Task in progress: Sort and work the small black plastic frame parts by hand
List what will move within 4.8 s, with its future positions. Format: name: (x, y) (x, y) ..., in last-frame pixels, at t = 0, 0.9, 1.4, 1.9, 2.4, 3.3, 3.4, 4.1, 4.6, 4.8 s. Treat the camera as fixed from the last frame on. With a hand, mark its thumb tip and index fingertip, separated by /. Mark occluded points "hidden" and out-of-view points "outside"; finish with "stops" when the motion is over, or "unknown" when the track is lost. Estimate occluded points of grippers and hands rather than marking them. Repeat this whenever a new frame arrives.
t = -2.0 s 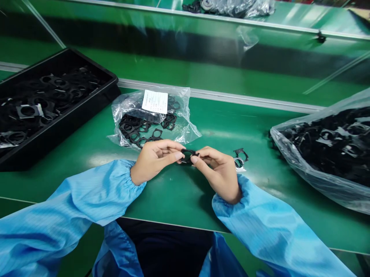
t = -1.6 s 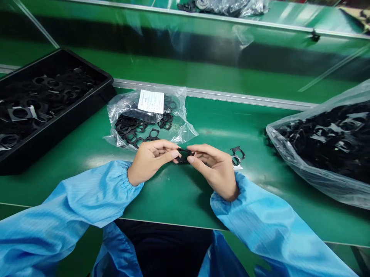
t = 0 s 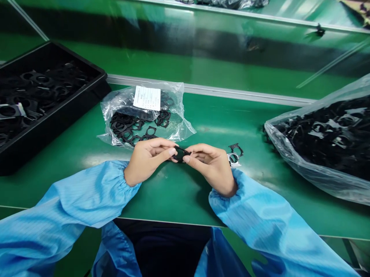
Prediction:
left hand: (179, 148)/(176, 148) (179, 147)/(175, 145) (179, 147)/(175, 146) (179, 147)/(174, 147) (181, 153)/(176, 149) (181, 155)/(178, 153) (181, 154)/(178, 153) (179, 157)/(179, 157) (178, 152)/(178, 159) (176, 147)/(178, 157)
right hand: (180, 157)/(183, 153) (183, 152)/(187, 160) (183, 151)/(188, 161) (180, 154)/(187, 159) (180, 154)/(188, 159) (181, 158)/(182, 160) (181, 156)/(182, 161) (181, 155)/(182, 164) (179, 158)/(182, 160) (181, 157)/(185, 158)

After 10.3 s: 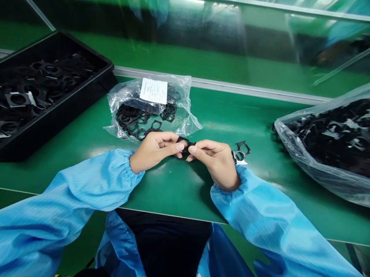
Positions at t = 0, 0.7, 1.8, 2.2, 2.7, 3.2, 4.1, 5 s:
black plastic frame part: (185, 147) (184, 151) (183, 155) (181, 154) (181, 158) (182, 155) (185, 154) (189, 150)
left hand: (189, 148)/(182, 149) (186, 153)/(184, 151) (191, 154)/(182, 155) (180, 157)/(180, 159) (185, 162)/(179, 161) (191, 160)/(180, 159) (189, 160)/(182, 157) (188, 155)/(183, 150)
right hand: (186, 146)/(190, 155) (187, 151)/(189, 159) (185, 157)/(190, 165) (183, 157)/(189, 167) (179, 162)/(193, 171) (181, 162)/(192, 168) (185, 156)/(195, 164) (186, 150)/(186, 153)

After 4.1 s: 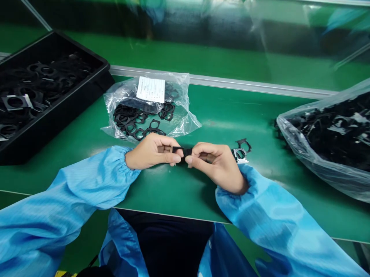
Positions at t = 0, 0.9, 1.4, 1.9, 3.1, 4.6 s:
left hand: (187, 160)/(180, 157) (186, 155)/(181, 150) (187, 152)/(181, 148) (178, 143)/(182, 143) (180, 146)/(181, 145) (181, 150)/(179, 150)
right hand: (182, 155)/(193, 164) (184, 150)/(185, 153) (183, 148)/(187, 151) (190, 145)/(185, 143) (189, 148)/(187, 145) (188, 149)/(190, 151)

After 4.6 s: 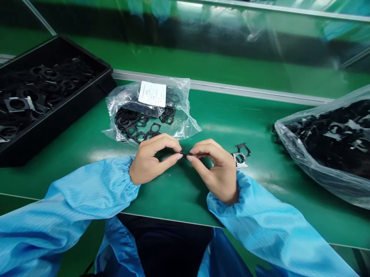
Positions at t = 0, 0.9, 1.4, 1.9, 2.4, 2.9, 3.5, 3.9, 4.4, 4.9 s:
black plastic frame part: (185, 154) (185, 154) (186, 154) (189, 149) (191, 151) (191, 152) (190, 153) (189, 151) (187, 146) (187, 150)
left hand: (182, 154)/(179, 154) (182, 153)/(182, 154) (182, 153)/(182, 151) (186, 149)/(188, 150) (186, 148)/(185, 150) (186, 150)/(187, 151) (187, 150)/(188, 152) (185, 149)/(188, 145) (181, 146)/(184, 143) (180, 149)/(184, 147)
right hand: (189, 153)/(190, 155) (188, 156)/(185, 154) (187, 155)/(186, 150) (192, 151)/(184, 149) (193, 151)/(185, 148) (193, 151)/(188, 148) (193, 149)/(189, 150) (194, 148)/(188, 150) (189, 149)/(189, 146) (191, 147)/(187, 146)

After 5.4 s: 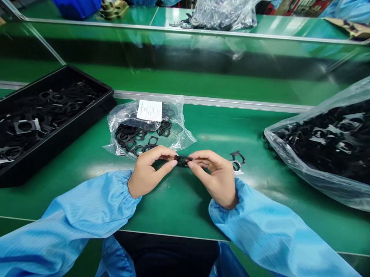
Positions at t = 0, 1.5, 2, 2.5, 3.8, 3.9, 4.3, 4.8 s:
black plastic frame part: (183, 161) (9, 114) hidden hidden hidden hidden hidden hidden
black square plate with round hole: (238, 158) (243, 160) (234, 154) (237, 154) (236, 148) stops
left hand: (176, 160)/(177, 156) outside (159, 161)/(161, 149) (159, 140)/(159, 138) (191, 155)/(183, 156) (191, 158)/(185, 159) (186, 158)/(183, 161) (185, 158)/(182, 162)
right hand: (186, 159)/(188, 157) (242, 151)/(241, 150) (234, 151)/(230, 147) (236, 151)/(234, 148) (197, 159)/(202, 160) (195, 161)/(196, 160) (193, 163)/(189, 163) (192, 167)/(191, 163)

